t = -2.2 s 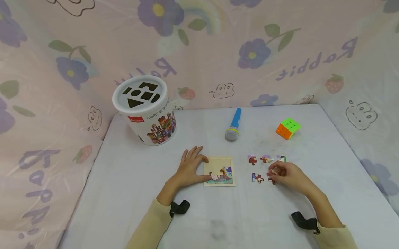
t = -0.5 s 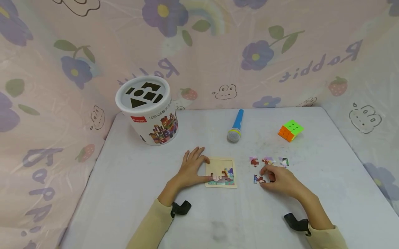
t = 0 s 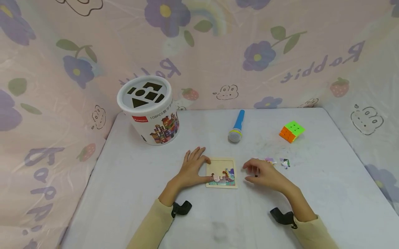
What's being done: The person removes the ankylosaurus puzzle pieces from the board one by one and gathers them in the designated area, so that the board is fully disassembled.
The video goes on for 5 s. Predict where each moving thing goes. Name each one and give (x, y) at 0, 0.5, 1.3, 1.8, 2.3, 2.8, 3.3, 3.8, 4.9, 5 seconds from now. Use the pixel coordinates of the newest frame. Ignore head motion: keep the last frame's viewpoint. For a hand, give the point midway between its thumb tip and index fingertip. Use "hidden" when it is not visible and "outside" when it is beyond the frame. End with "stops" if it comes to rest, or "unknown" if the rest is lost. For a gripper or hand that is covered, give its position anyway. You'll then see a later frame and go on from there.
purple and yellow edge puzzle piece: (229, 173) (229, 173) (229, 172) (229, 172) (229, 172) (230, 171) (249, 166) (288, 174) (290, 182) (290, 181)
left hand: (214, 173) (214, 172) (213, 172) (214, 172) (225, 169) (227, 169) (227, 169) (220, 171) unknown
right hand: (247, 176) (230, 175) (228, 174) (228, 174) (227, 173) (229, 173) (250, 167) (289, 174) (292, 182) (292, 182)

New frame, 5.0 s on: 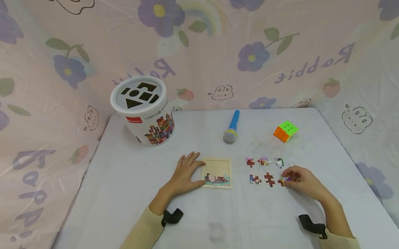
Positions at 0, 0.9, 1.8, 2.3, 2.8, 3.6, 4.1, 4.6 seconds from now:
green and brown corner puzzle piece: (208, 180) (208, 180) (208, 181) (208, 180) (209, 179) (245, 189) (261, 195) (258, 197)
right hand: (286, 181) (213, 178) (210, 179) (211, 179) (210, 176) (248, 184) (262, 192) (261, 195)

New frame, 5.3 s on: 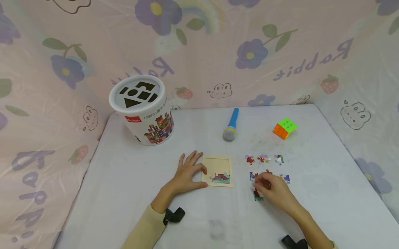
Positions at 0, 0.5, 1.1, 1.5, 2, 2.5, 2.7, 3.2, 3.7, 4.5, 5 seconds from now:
brown dinosaur-body edge puzzle piece: (218, 178) (217, 177) (216, 178) (218, 176) (241, 177) (274, 193) (273, 195) stops
right hand: (256, 186) (217, 178) (216, 180) (215, 180) (240, 179) (277, 191) (276, 193) (276, 194) (236, 178) (226, 182) (226, 183)

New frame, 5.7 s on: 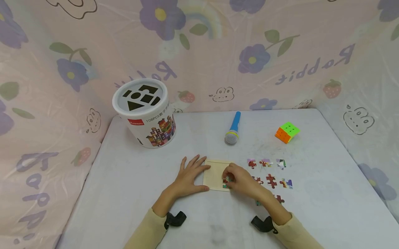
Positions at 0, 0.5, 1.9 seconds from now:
teal corner puzzle piece: (227, 183) (256, 179) (295, 204)
right hand: (227, 183) (257, 175) (295, 201)

